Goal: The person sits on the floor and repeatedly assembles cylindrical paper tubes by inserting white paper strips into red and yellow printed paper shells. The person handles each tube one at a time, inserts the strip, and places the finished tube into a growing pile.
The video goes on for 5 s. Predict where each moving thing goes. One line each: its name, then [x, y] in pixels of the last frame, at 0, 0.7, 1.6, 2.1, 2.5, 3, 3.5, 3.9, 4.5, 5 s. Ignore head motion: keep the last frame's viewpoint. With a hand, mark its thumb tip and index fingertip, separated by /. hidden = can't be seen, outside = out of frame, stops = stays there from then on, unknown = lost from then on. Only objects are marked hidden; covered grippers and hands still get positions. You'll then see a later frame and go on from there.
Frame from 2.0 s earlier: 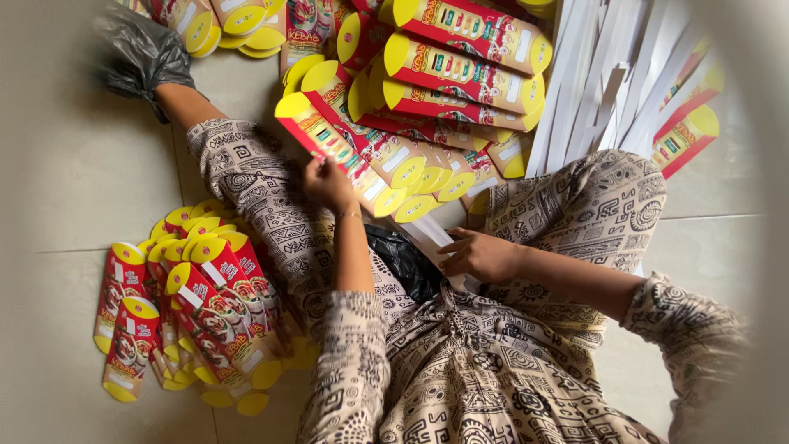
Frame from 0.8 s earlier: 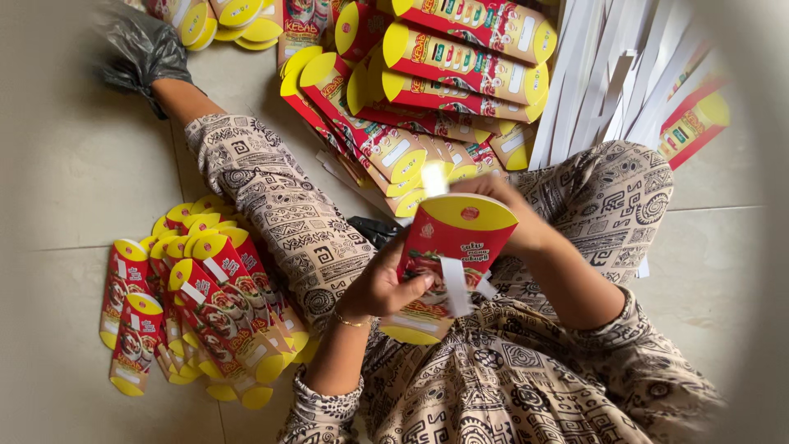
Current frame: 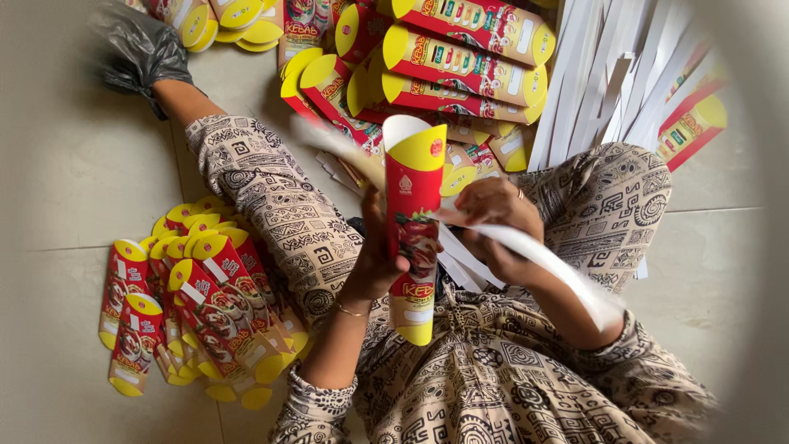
red and yellow kebab paper shell: [414, 232] [443, 239] [284, 258] [230, 305] stops
red and yellow kebab paper shell: [351, 117] [351, 117] [351, 117] [351, 117] [309, 136] [403, 183] [423, 179] [440, 195] [404, 219] [436, 241]
white paper strip: [475, 229] [442, 167] [243, 231] [203, 266] stops
white paper strip: hidden hidden hidden [444, 249] [446, 202] [393, 212] [427, 228] [439, 225] [441, 255] [444, 277]
left hand: [399, 267]/[382, 185] [439, 215]/[445, 218] [243, 243]/[235, 241] [376, 141]/[325, 134] [311, 158]/[298, 147] [384, 239]/[398, 185] [395, 235]/[395, 201] [401, 238]/[413, 211] [398, 248]/[382, 216] [413, 260]/[425, 240]
right hand: [465, 221]/[471, 216] [488, 178]/[461, 174] [410, 282]/[410, 284] [458, 274]/[450, 266] [461, 199]/[460, 214] [409, 214]/[403, 225] [447, 217]/[449, 237] [472, 213]/[475, 233] [464, 250]/[473, 270] [443, 241]/[432, 250]

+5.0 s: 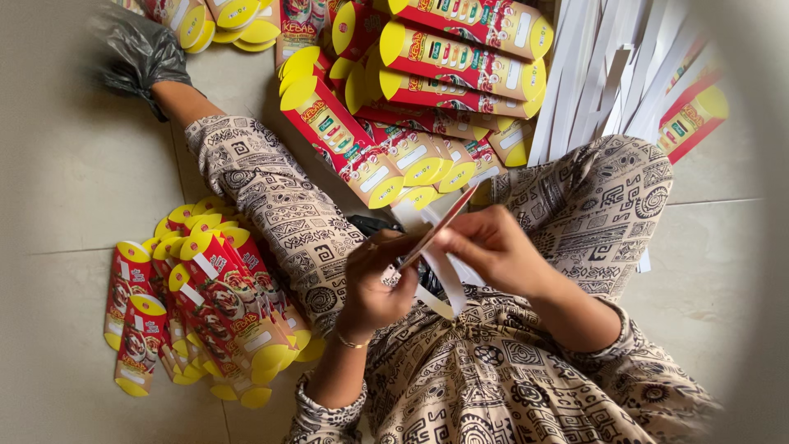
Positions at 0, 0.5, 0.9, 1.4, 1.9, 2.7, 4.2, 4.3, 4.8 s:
red and yellow kebab paper shell: [429, 237] [416, 263] [403, 244] [428, 248] [434, 251] [240, 276] [229, 302] stops
red and yellow kebab paper shell: [339, 139] [339, 139] [339, 139] [339, 139] [339, 139] [339, 139] [348, 249] [346, 244] [339, 224]
white paper strip: [444, 274] [422, 276] [463, 282] [432, 157] [419, 191] [183, 256] [204, 274] stops
white paper strip: hidden hidden hidden hidden hidden hidden [449, 248] [437, 282] [414, 222]
left hand: [412, 257]/[424, 237] [413, 267]/[423, 244] [387, 286]/[398, 201] [420, 275]/[435, 215] [425, 216]/[421, 226] [202, 266]/[193, 260] [305, 293]/[347, 210] [343, 286]/[343, 201] [337, 233]/[338, 222]
right hand: [442, 238]/[432, 247] [493, 171]/[474, 188] [518, 169]/[523, 134] [445, 188]/[436, 182] [461, 197]/[451, 201] [427, 265]/[426, 266] [432, 225]/[428, 232] [409, 253]/[414, 259] [430, 213]/[420, 218]

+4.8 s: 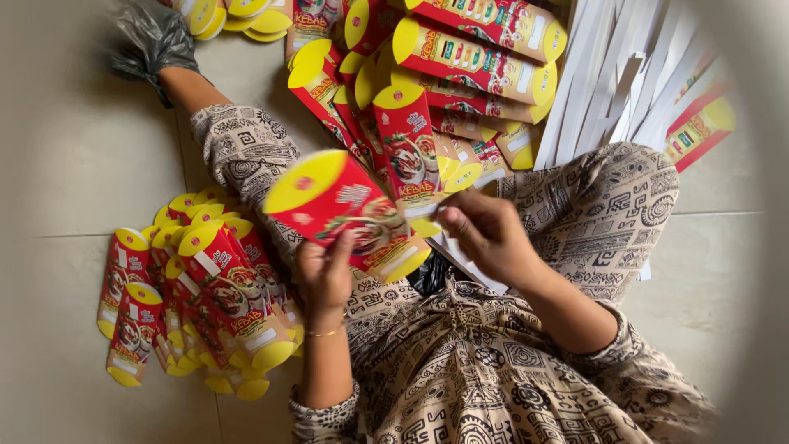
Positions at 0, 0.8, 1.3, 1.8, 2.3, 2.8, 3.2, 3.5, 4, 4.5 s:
red and yellow kebab paper shell: [349, 218] [440, 262] [430, 239] [439, 249] [464, 234] [389, 218] [238, 304] [165, 367] stops
red and yellow kebab paper shell: [411, 157] [411, 157] [411, 157] [411, 157] [411, 157] [411, 157] [411, 157] [411, 157] [437, 147] hidden
white paper strip: [425, 220] [438, 274] [491, 274] [458, 135] [447, 175] [350, 187] [205, 271] [193, 284] hidden hidden
white paper strip: hidden hidden hidden hidden hidden hidden [465, 254] [457, 255] [446, 247] [440, 242]
left hand: [345, 228]/[346, 217] [423, 266]/[434, 249] [412, 280]/[421, 200] [406, 272]/[427, 216] [445, 216]/[445, 212] [357, 203]/[356, 201] [226, 274]/[165, 280] [407, 191]/[349, 160] [404, 177]/[403, 180] [424, 224]/[425, 197]
right hand: [441, 212]/[430, 216] [493, 134]/[481, 155] [513, 161]/[526, 135] [452, 196]/[454, 168] [488, 182]/[477, 194] [424, 273]/[420, 258] [470, 252]/[440, 244] [469, 262]/[453, 263] [457, 202]/[454, 212] [476, 168]/[463, 190]

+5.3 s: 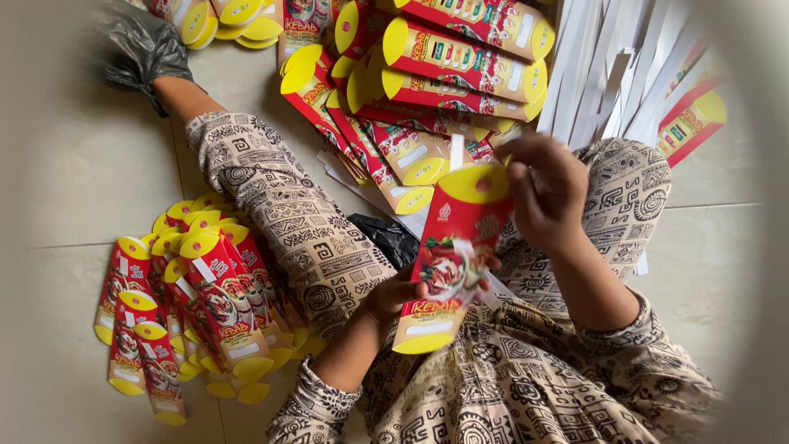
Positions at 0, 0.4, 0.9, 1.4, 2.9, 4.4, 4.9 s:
red and yellow kebab paper shell: [451, 259] [441, 239] [338, 233] [365, 210] [439, 248] [249, 278] [236, 300]
white paper strip: [462, 253] [467, 168] [436, 208] [422, 238] [479, 156] [197, 261] [206, 274]
left hand: [420, 288]/[475, 247] [424, 264]/[427, 201] [326, 269]/[343, 209] [374, 228]/[364, 206] [420, 288]/[431, 198] [201, 260]/[192, 258] [387, 151]/[349, 141]
right hand: [512, 165]/[509, 154] [454, 223]/[456, 214] [429, 219]/[414, 212] [446, 242]/[451, 266] [486, 204]/[505, 177] [427, 263]/[417, 253] [463, 246]/[459, 250]

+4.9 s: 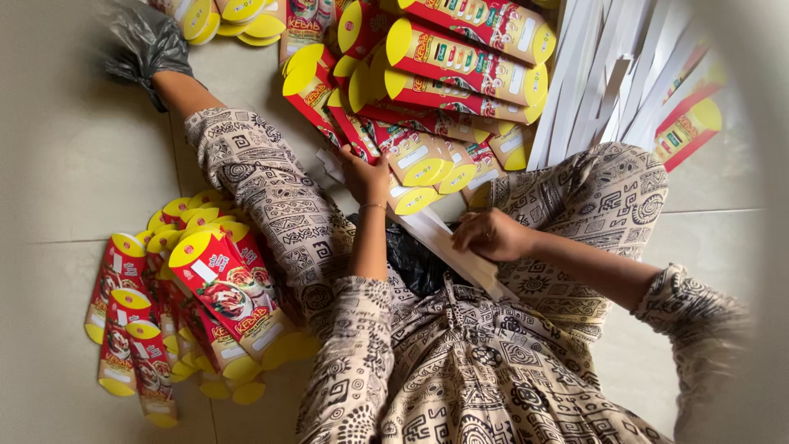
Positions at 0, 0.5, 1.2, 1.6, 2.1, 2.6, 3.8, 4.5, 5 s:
red and yellow kebab paper shell: [367, 146] [305, 170] [375, 201] [408, 195] [416, 250] [425, 257] [439, 244] [363, 216] [237, 273]
white paper strip: [462, 257] [445, 211] [463, 254] [443, 233] [439, 277] [449, 272] [428, 161] [320, 180] [211, 243]
white paper strip: hidden hidden hidden [446, 356] [446, 356] [446, 356] [446, 356] [446, 356] [440, 319]
left hand: [387, 151]/[349, 141] [310, 196]/[277, 183] [372, 220]/[367, 200] [392, 230]/[390, 208] [411, 268]/[414, 243] [413, 270]/[414, 218] [425, 198]/[427, 201] [330, 201]/[324, 196] [266, 229]/[178, 248]
right hand: [463, 247]/[458, 250] [454, 226]/[441, 221] [472, 260]/[470, 263] [463, 225]/[462, 239] [483, 182]/[462, 212] [474, 191]/[475, 187] [460, 194]/[451, 195] [417, 283]/[402, 267] [437, 335]/[428, 331]

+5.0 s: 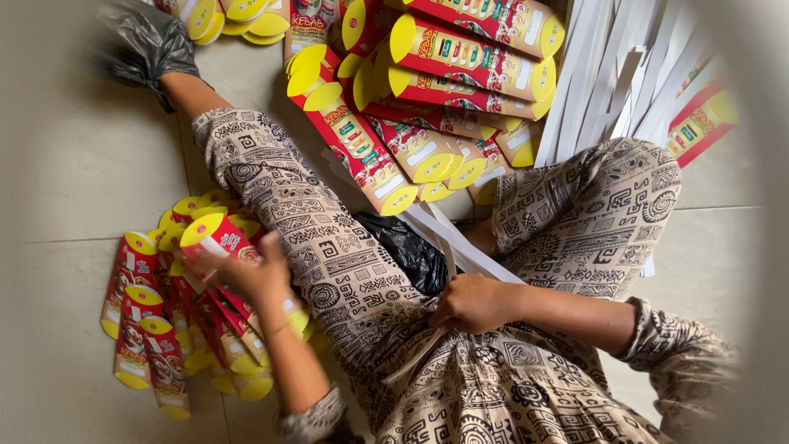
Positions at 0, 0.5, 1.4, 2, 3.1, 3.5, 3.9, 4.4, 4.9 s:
red and yellow kebab paper shell: [359, 148] [352, 165] [385, 208] [432, 271] [439, 235] [446, 258] [443, 257] [446, 255] [426, 238]
white paper strip: [215, 248] [230, 238] stops
white paper strip: [441, 323] [461, 336] [429, 228] [460, 290] [461, 135] [407, 172] [405, 187] [431, 208] [403, 208]
left hand: [272, 230]/[186, 249] [334, 156]/[307, 140] [372, 216]/[371, 197] [420, 259]/[405, 203] [425, 277]/[447, 200] [417, 201]/[418, 217] [412, 208]/[393, 183] [421, 215]/[401, 175] [405, 215]/[393, 202]
right hand: [441, 336]/[432, 331] [444, 338]/[437, 341] [447, 233]/[441, 214] [460, 194]/[447, 195] [472, 181]/[481, 175] [453, 204]/[472, 222] [450, 206]/[462, 218] [462, 202]/[480, 223] [446, 238]/[447, 231]

